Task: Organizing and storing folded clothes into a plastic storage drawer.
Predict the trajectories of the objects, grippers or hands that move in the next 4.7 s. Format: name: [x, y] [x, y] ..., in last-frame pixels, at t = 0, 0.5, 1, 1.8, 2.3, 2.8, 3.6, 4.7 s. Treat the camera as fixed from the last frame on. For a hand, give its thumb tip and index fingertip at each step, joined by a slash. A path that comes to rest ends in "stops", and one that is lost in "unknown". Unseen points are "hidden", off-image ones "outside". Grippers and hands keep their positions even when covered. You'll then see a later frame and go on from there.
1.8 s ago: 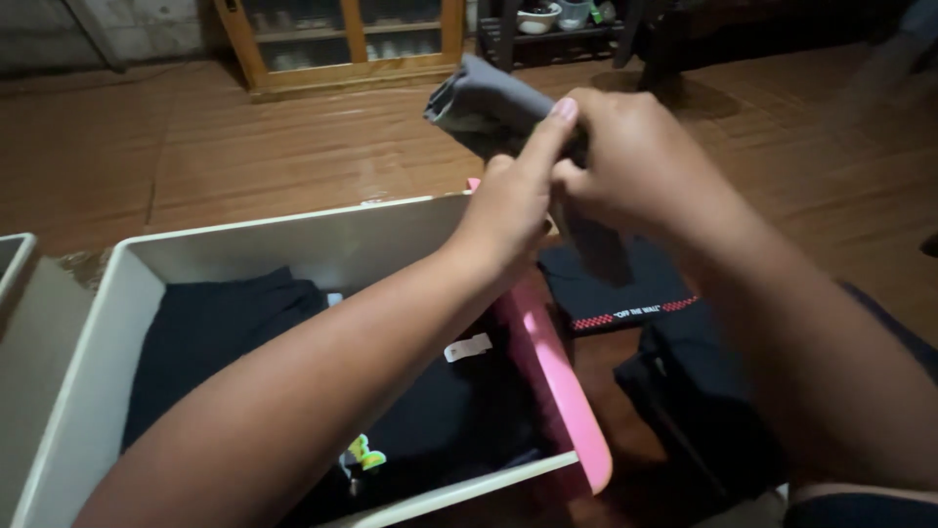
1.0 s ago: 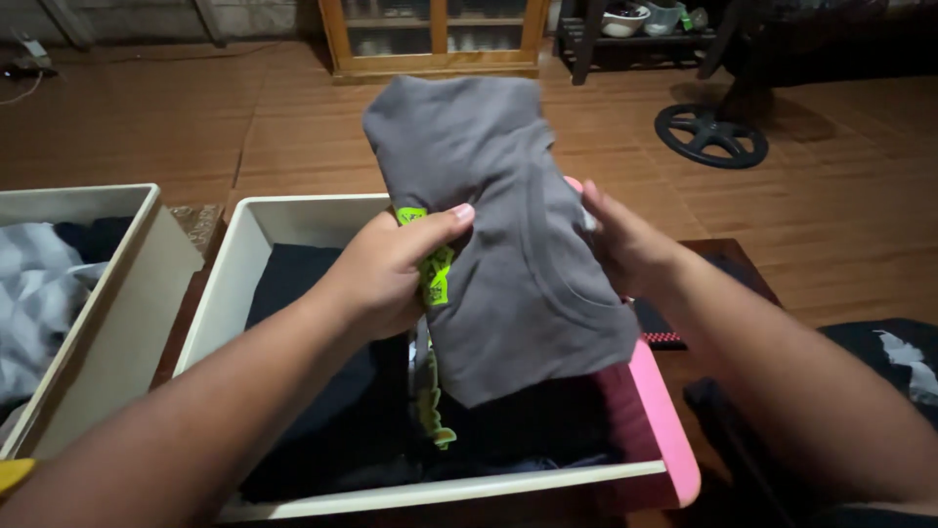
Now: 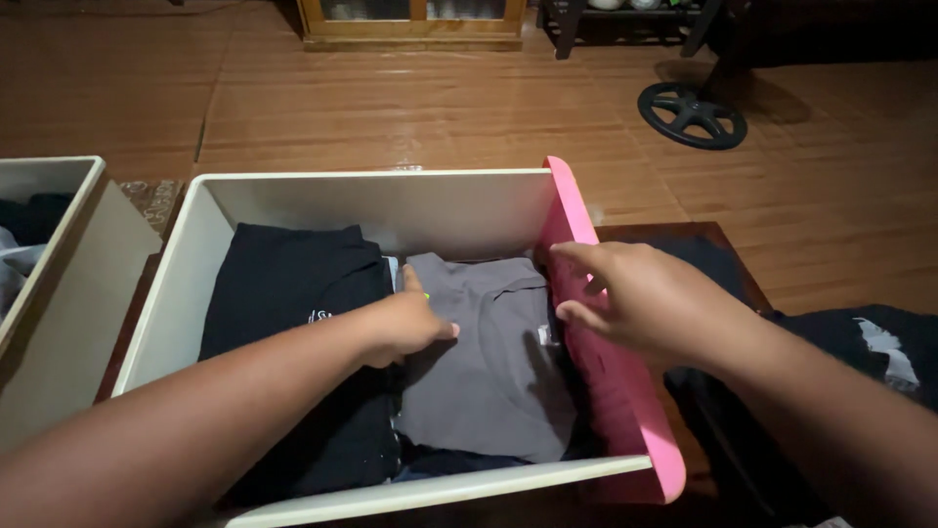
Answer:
gray T-shirt with neon print: [481, 356] [490, 355] [499, 361] stops
black Vans T-shirt with red checkers: [701, 264] [701, 264] [701, 264] [701, 264] [701, 264] [701, 264] [701, 264] [640, 274]
left hand: [458, 328]/[397, 269] [498, 303]/[461, 225] [463, 346]/[410, 283] [488, 417]/[478, 296] [475, 431]/[473, 303] [479, 429]/[478, 303] [483, 427]/[483, 302] [492, 399]/[484, 299]
right hand: [554, 314]/[551, 243] [522, 293]/[513, 253] [538, 252]/[535, 208] [529, 408]/[494, 298] [514, 355]/[489, 292] [787, 342]/[785, 259] [729, 306]/[724, 279] [656, 263]/[658, 242]

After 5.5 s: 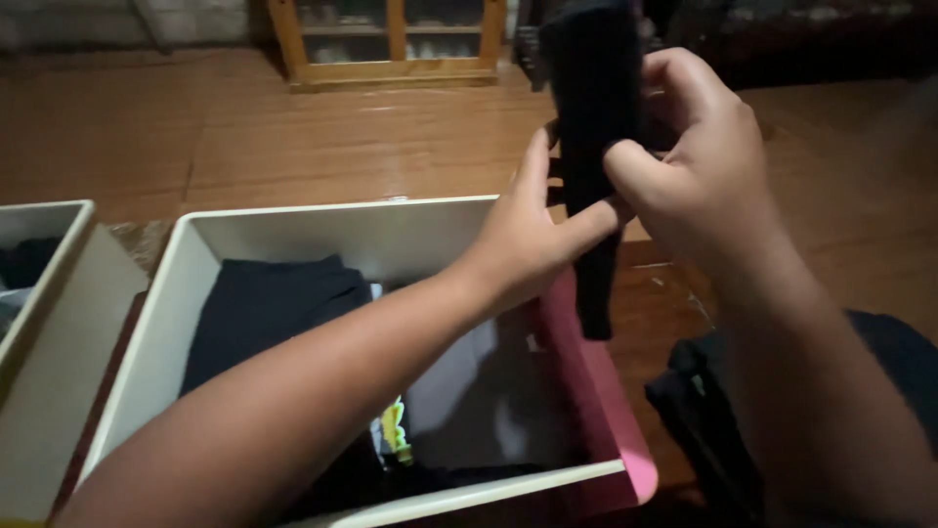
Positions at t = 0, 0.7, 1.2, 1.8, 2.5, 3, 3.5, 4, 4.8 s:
black Vans T-shirt with red checkers: [594, 147] [259, 310] [260, 385] [264, 395] [282, 415] stops
left hand: [617, 210]/[575, 125] [149, 314]/[190, 317] [186, 375]/[131, 308] [166, 375]/[151, 319] [263, 466]/[189, 361] [260, 513]/[206, 370] [261, 514]/[214, 370] [266, 518]/[219, 378] [263, 491]/[217, 359]
right hand: [616, 135]/[616, 90] [306, 235]/[298, 222] [288, 383]/[295, 286] [295, 395]/[334, 274] [218, 416]/[155, 352] [254, 458]/[178, 350] [264, 455]/[185, 351] [216, 417]/[176, 348] [218, 399]/[188, 331]

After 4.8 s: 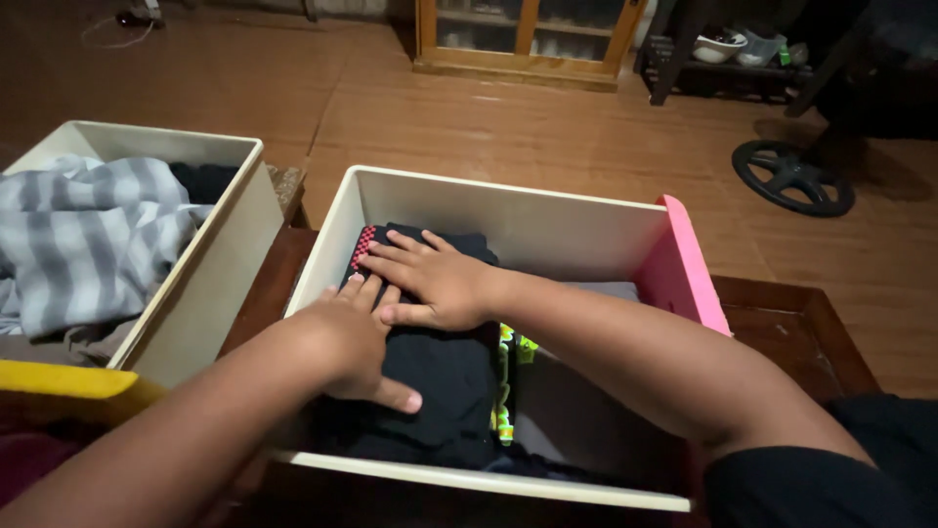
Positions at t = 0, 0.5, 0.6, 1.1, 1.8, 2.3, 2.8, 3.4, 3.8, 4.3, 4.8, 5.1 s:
black T-shirt with white neck patch: [887, 437] [887, 437] [887, 437] [887, 437] outside outside outside [907, 297] [932, 295] outside outside [718, 326]
stack of folded black and white clothes: hidden hidden hidden outside outside outside [923, 444] [924, 379] [845, 370] stops
left hand: [416, 412]/[386, 288] [421, 387]/[390, 274] [427, 380]/[394, 265] [693, 406]/[703, 291] outside outside outside/[937, 366] [853, 332]/[872, 291] [844, 311]/[867, 292] [890, 213]/[896, 194] [798, 287]/[869, 252] [608, 266]/[616, 204]
right hand: [386, 322]/[366, 258] [410, 322]/[394, 249] [433, 311]/[416, 240] [818, 356]/[795, 279] outside outside outside/[916, 428] [894, 402]/[871, 387] [854, 402]/[872, 389] outside/[868, 350] outside/[831, 264] [793, 329]/[761, 234]

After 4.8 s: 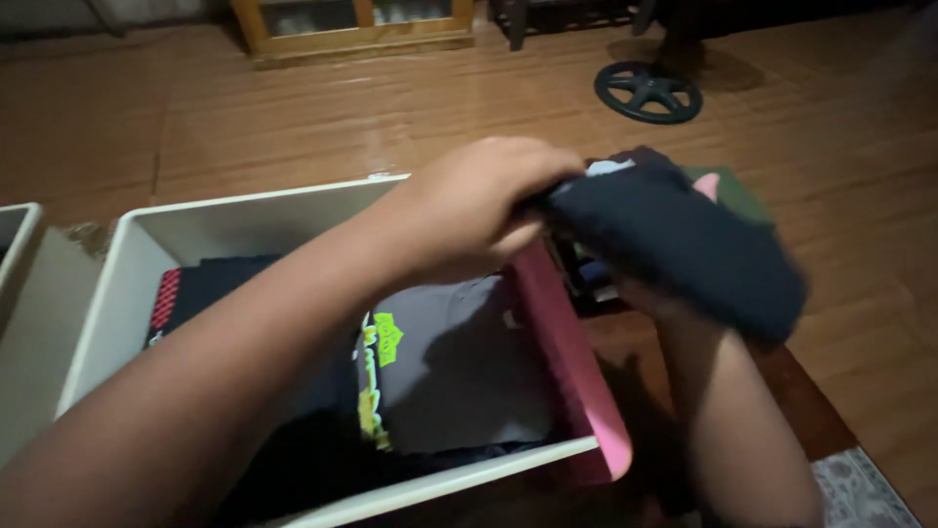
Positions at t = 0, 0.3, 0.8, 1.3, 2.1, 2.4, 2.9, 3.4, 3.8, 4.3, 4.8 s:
black T-shirt with white neck patch: [674, 242] [474, 285] [450, 319] [454, 365] [444, 377] stops
folded dark brown garment: [645, 158] [645, 158] [645, 158] [645, 158] [645, 158] [645, 158] [645, 158] [599, 194] [598, 171] [463, 229] [441, 263]
left hand: [536, 222]/[579, 170] [381, 251]/[367, 185] [411, 322]/[410, 275] [404, 369]/[368, 324] [493, 426]/[504, 322] [490, 440]/[505, 320] [492, 436]/[504, 319] [488, 427]/[504, 316] [483, 289]/[477, 217] [409, 202]/[427, 170] [392, 217]/[415, 190]
right hand: [695, 182]/[577, 186] [549, 262]/[523, 172] [492, 320]/[484, 214] [644, 201]/[649, 167] [608, 253]/[615, 187] [630, 242]/[630, 190] [661, 213]/[635, 191] [668, 187]/[644, 166] [667, 115]/[643, 104] [535, 150]/[513, 147] [553, 300]/[470, 214]

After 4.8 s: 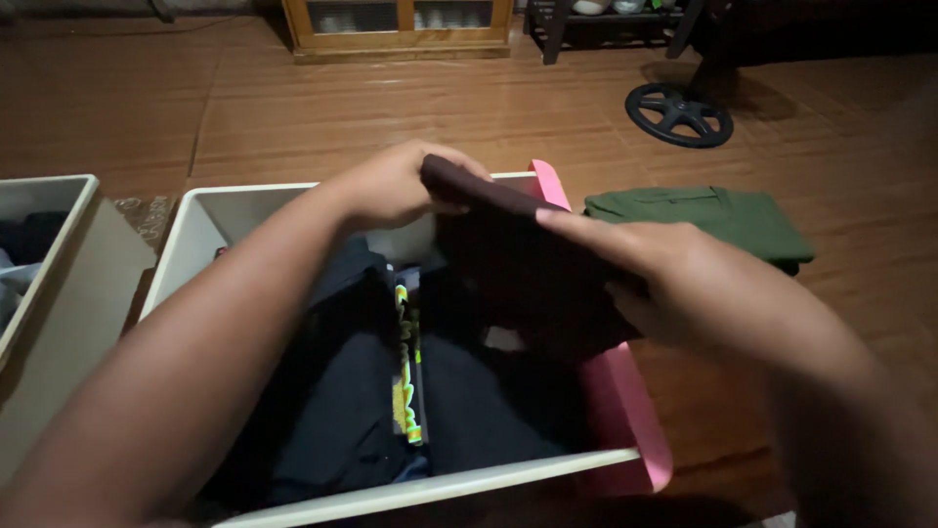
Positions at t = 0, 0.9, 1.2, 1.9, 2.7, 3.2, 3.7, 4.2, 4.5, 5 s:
folded dark brown garment: [535, 264] [487, 371] [485, 374] [499, 362] [514, 382] [514, 382] [514, 382] hidden hidden hidden
folded olive green T-shirt: [703, 220] [703, 220] [703, 220] [703, 220] [692, 229] [704, 176] [591, 146] [494, 281] [508, 322] [497, 356]
left hand: [458, 214]/[484, 190] [489, 299]/[462, 276] [510, 294]/[499, 269] [504, 286]/[470, 277] [534, 387]/[522, 285] [545, 364]/[528, 276] [653, 217]/[613, 251] [433, 221]/[478, 239] [462, 263]/[466, 233] [460, 330]/[422, 257]
right hand: [625, 312]/[549, 219] [539, 421]/[532, 384] [538, 429]/[518, 376] [569, 441]/[498, 425] [700, 274]/[689, 223] [750, 206]/[748, 179] [637, 199]/[646, 126] [570, 315]/[586, 195] [559, 365]/[568, 239] [543, 385]/[512, 317]

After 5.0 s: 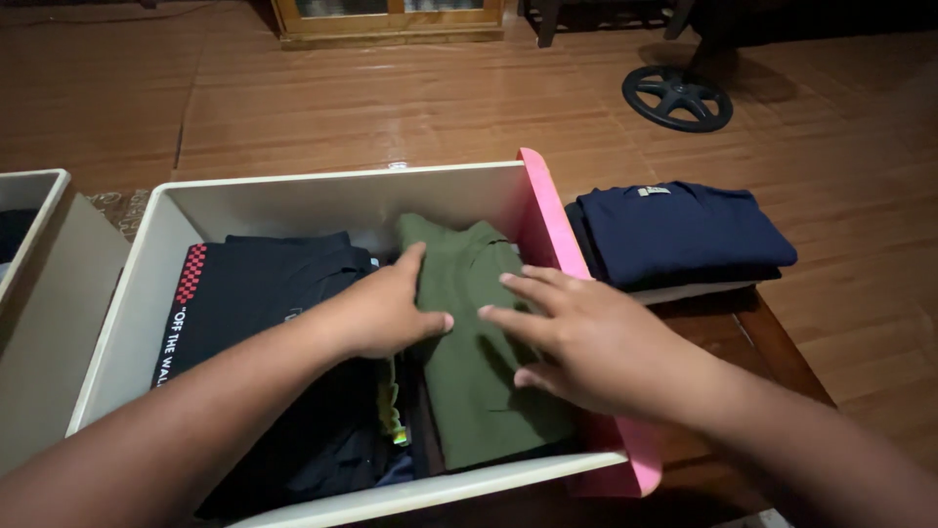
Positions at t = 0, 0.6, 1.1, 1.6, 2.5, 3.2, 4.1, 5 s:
folded navy blue T-shirt: [686, 232] [686, 232] [686, 232] [686, 232] [682, 233] [750, 75] [487, 304] [491, 349]
left hand: [444, 318]/[403, 244] [429, 348]/[426, 257] [454, 426]/[486, 288] [453, 427]/[489, 285] [460, 423]/[492, 282] [520, 350]/[520, 238] [427, 222]/[469, 208] [448, 281]/[395, 203]
right hand: [526, 373]/[493, 305] [512, 423]/[448, 363] [489, 468]/[439, 375] [590, 261]/[562, 232] [706, 247]/[678, 209] [798, 103]/[787, 59] [535, 331]/[560, 208] [545, 389]/[525, 286]

